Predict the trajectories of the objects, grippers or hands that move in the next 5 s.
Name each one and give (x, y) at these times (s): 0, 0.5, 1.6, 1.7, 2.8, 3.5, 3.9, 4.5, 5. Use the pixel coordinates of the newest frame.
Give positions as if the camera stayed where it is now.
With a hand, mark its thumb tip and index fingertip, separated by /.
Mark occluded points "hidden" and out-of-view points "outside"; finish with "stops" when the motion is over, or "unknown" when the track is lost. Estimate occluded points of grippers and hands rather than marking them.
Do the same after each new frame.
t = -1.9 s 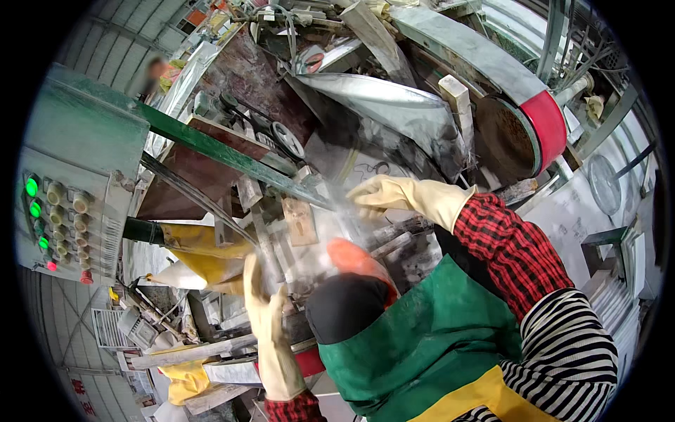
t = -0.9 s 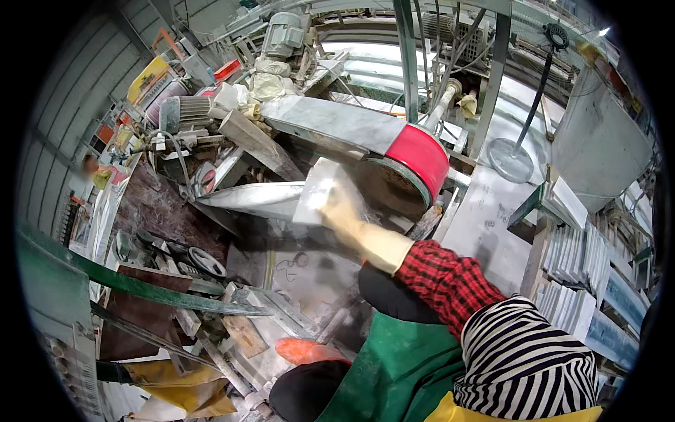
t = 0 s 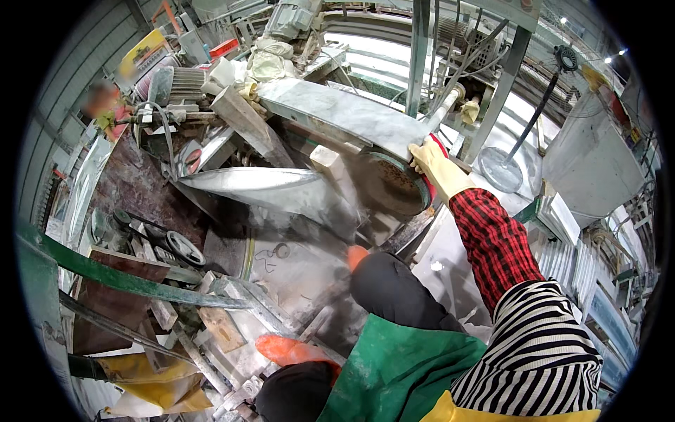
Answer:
small grey marble tile: hidden hidden hidden hidden outside outside outside outside (194, 360)
left hand: outside outside outside outside outside outside outside outside (235, 368)/(194, 348)
right hand: (411, 146)/(417, 146) (331, 187)/(327, 178) (306, 266)/(296, 262) (306, 266)/(296, 262) (319, 264)/(308, 261) (324, 267)/(314, 263) (318, 275)/(304, 271) (280, 292)/(271, 290) (220, 349)/(210, 342)

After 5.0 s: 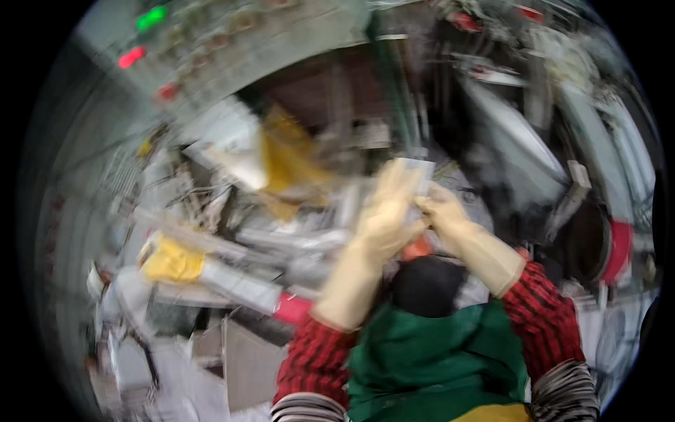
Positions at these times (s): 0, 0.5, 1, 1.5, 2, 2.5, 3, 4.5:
small grey marble tile: (416, 181) (617, 220) (618, 226) (617, 227) (616, 214) hidden hidden hidden
small grey marble tile: hidden hidden hidden hidden hidden (380, 183) (584, 197) (623, 233)
left hand: (412, 222)/(414, 175) (255, 294)/(241, 288) (259, 291)/(245, 284) (273, 277)/(259, 269) (325, 246)/(315, 235) (386, 199)/(383, 168) (336, 232)/(334, 204) (268, 278)/(255, 269)
right hand: (416, 198)/(409, 186) (611, 224)/(618, 222) (618, 234)/(622, 231) (605, 240)/(607, 236) (485, 216)/(482, 212) (417, 178)/(408, 167) (585, 210)/(597, 200) (607, 239)/(620, 224)

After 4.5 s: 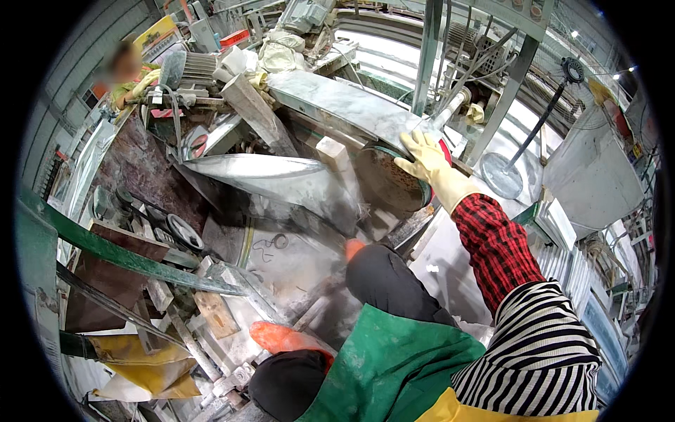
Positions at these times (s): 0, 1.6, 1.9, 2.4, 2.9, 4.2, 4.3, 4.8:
small grey marble tile: hidden hidden hidden hidden outside (378, 153) (411, 144) (425, 141)
right hand: (405, 158)/(404, 134) (384, 134)/(376, 118) (311, 202)/(301, 188) (325, 242)/(322, 238) (321, 244)/(318, 241) (378, 161)/(391, 137) (416, 153)/(427, 134) (428, 144)/(436, 134)

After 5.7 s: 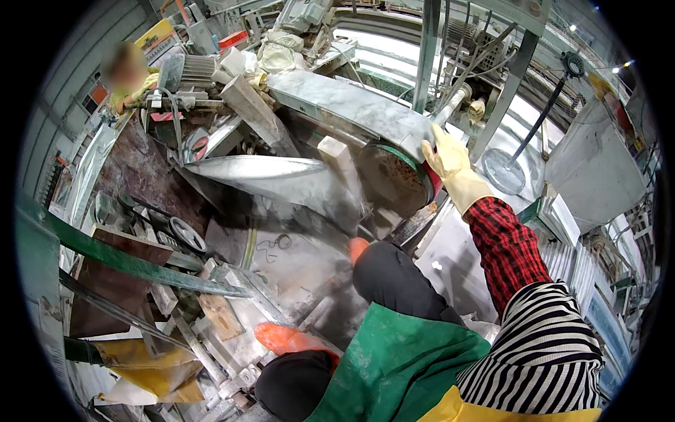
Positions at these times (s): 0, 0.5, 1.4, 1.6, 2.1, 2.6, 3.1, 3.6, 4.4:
right hand: (426, 144)/(432, 131) (395, 157)/(393, 136) (336, 240)/(331, 237) (335, 239)/(332, 239) (338, 237)/(334, 237) (337, 237)/(331, 236) (336, 239)/(331, 238) (335, 240)/(330, 239) (235, 324)/(233, 317)

